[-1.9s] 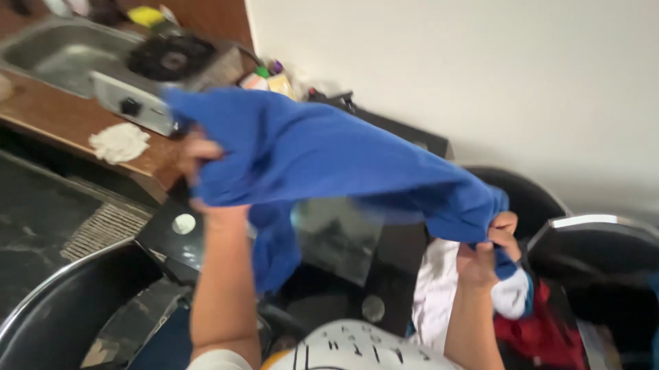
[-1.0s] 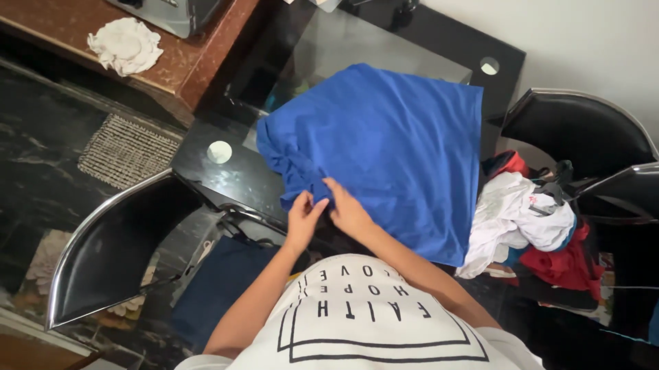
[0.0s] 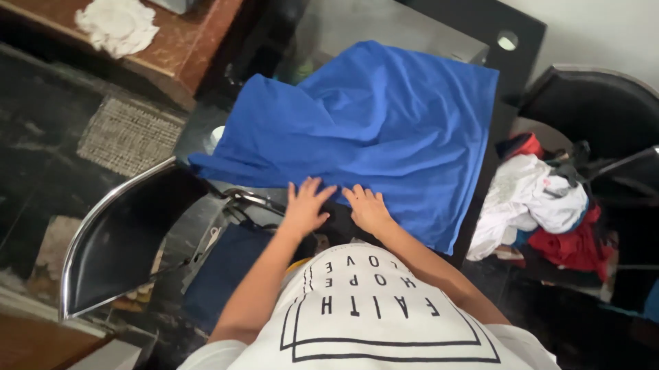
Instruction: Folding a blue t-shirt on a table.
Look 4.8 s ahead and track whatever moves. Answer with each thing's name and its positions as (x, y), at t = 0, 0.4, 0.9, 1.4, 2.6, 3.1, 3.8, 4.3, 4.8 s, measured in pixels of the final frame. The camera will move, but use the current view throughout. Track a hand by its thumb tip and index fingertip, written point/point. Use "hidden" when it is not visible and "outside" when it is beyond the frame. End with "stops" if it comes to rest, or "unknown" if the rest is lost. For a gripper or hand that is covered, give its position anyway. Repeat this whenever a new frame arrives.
blue t-shirt: (366, 134) (365, 133) (376, 136) (371, 144) (364, 145) (353, 153) (333, 179) (352, 192) (322, 176)
left hand: (326, 217)/(334, 185) (347, 194)/(346, 185) (267, 176)/(273, 162) (252, 164)/(260, 158) (355, 171)/(353, 154) (425, 196)/(422, 189) (396, 140)/(404, 129) (357, 144)/(361, 130) (291, 155)/(296, 144)
right hand: (355, 210)/(343, 190) (415, 229)/(410, 211) (436, 238)/(431, 221) (471, 221)/(467, 209) (467, 205)/(473, 207) (460, 199)/(464, 197) (455, 173)/(456, 162) (458, 154)/(457, 144) (459, 185)/(453, 173)

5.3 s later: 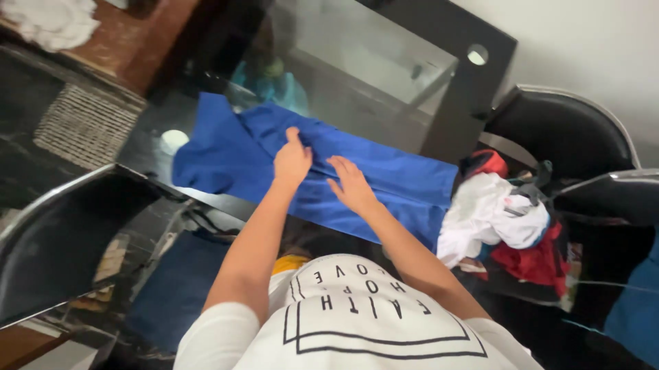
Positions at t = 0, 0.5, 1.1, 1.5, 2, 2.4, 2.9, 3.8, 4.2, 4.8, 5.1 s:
blue t-shirt: (314, 175) (323, 191) (313, 192) (319, 187) (325, 160) (322, 165) (313, 182) (304, 191) (311, 193) (309, 186) (315, 191)
left hand: (307, 148)/(295, 132) (327, 128)/(322, 126) (245, 130)/(227, 114) (277, 121)/(270, 95) (212, 195)/(183, 189) (216, 189)/(207, 192) (216, 210)/(203, 207) (223, 196)/(206, 184) (223, 184)/(210, 173) (200, 188)/(176, 178) (206, 213)/(192, 211)
right hand: (330, 182)/(330, 162) (333, 179)/(340, 154) (345, 183)/(345, 154) (341, 164)/(348, 160) (276, 173)/(281, 153) (265, 176)/(260, 160) (258, 137)/(257, 134) (258, 154)/(248, 151) (252, 169)/(242, 159) (271, 143)/(274, 140) (285, 149)/(296, 140)

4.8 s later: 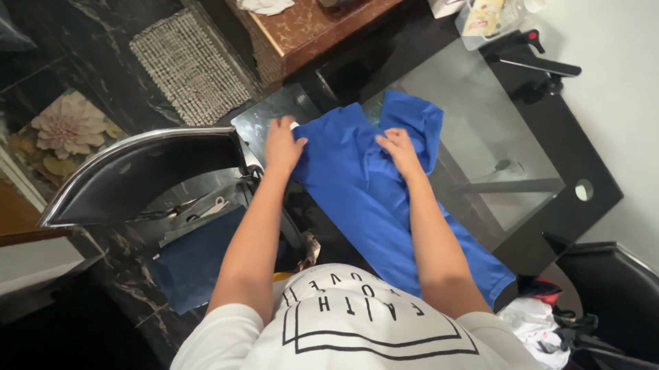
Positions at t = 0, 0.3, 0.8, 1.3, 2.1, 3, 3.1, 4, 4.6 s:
blue t-shirt: (391, 195) (388, 203) (376, 198) (380, 197) (398, 186) (398, 184) (402, 186) (393, 204) (397, 216)
left hand: (305, 139)/(294, 118) (285, 161)/(275, 152) (289, 162)/(280, 154) (282, 149)/(271, 141) (297, 132)/(291, 147) (309, 140)/(287, 130) (330, 151)/(324, 126) (420, 191)/(427, 196) (347, 147)/(356, 129)
right hand: (380, 140)/(381, 139) (387, 152)/(398, 151) (352, 125)/(363, 115) (365, 133)/(365, 122) (366, 177)/(389, 172) (352, 206)/(349, 189) (348, 211)/(345, 195) (438, 266)/(452, 249) (440, 270)/(465, 255)

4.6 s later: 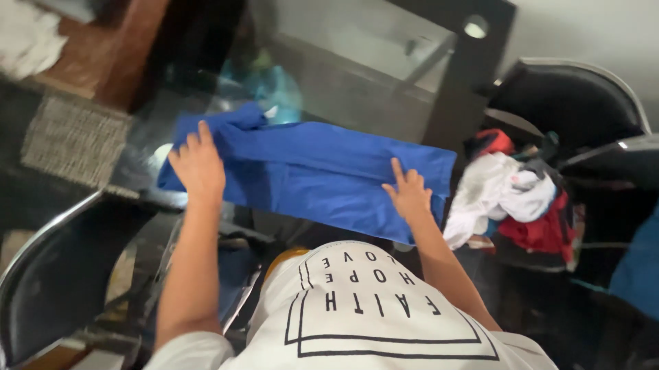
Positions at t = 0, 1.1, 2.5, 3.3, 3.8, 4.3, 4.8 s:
blue t-shirt: (309, 173) (319, 182) (317, 175) (312, 164) (312, 176) (308, 178) (316, 174)
left hand: (214, 150)/(207, 129) (249, 153)/(236, 154) (227, 165)/(209, 161) (201, 141)/(187, 141) (218, 96)/(217, 97) (184, 78)/(172, 78) (249, 108)/(250, 100)
right hand: (384, 187)/(395, 160) (277, 137)/(277, 130) (258, 180)/(249, 165) (253, 178)/(249, 165) (261, 131)/(266, 127) (275, 114)/(279, 104) (345, 139)/(352, 137)

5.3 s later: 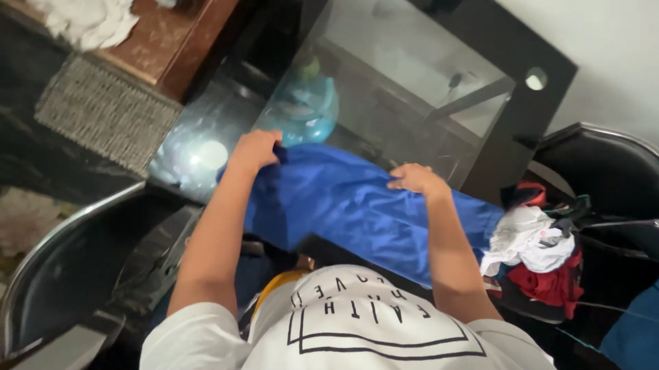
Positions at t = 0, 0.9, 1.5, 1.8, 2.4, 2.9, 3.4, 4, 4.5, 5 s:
blue t-shirt: (350, 211) (358, 208) (359, 188) (359, 191) (358, 190) (364, 188) (354, 186) (352, 184) (364, 196) (359, 192)
left hand: (276, 161)/(277, 144) (309, 172)/(307, 141) (274, 223)/(263, 218) (267, 218)/(272, 208) (298, 164)/(291, 147) (333, 200)/(306, 172) (330, 209)/(311, 197) (296, 168)/(292, 148) (289, 155)/(301, 140) (282, 143)/(282, 126)
right hand: (386, 183)/(389, 171) (360, 177)/(362, 153) (317, 247)/(288, 219) (294, 262)/(278, 214) (366, 177)/(371, 165) (353, 187)/(346, 182) (341, 191)/(334, 185) (343, 196)/(340, 175) (342, 202)/(331, 187) (353, 185)/(351, 174)

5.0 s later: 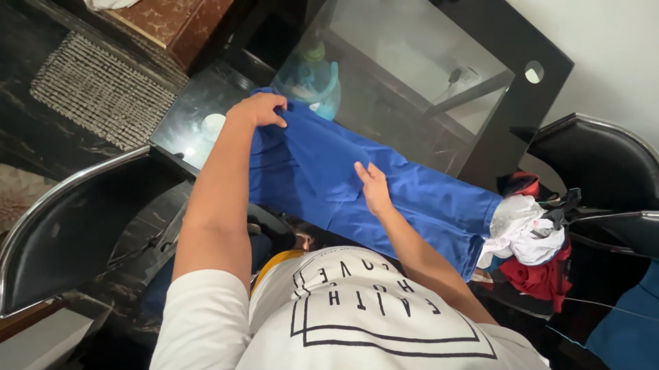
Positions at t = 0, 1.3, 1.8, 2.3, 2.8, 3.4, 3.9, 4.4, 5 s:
blue t-shirt: (360, 180) (346, 161) (345, 168) (354, 173) (339, 165) (324, 138) (372, 167) (355, 166) (336, 170)
left hand: (284, 128)/(284, 111) (238, 183)/(230, 177) (227, 164)/(223, 170) (246, 163)/(231, 161) (372, 209)/(373, 169) (428, 243)/(433, 237) (489, 268)/(487, 253) (357, 207)/(348, 194) (285, 190)/(263, 189)
right hand: (354, 173)/(353, 162) (296, 199)/(287, 170) (295, 198)/(287, 171) (298, 197)/(296, 165) (432, 193)/(447, 178) (448, 198)/(460, 194) (506, 217)/(495, 206) (380, 138)/(406, 85) (326, 121)/(329, 86)

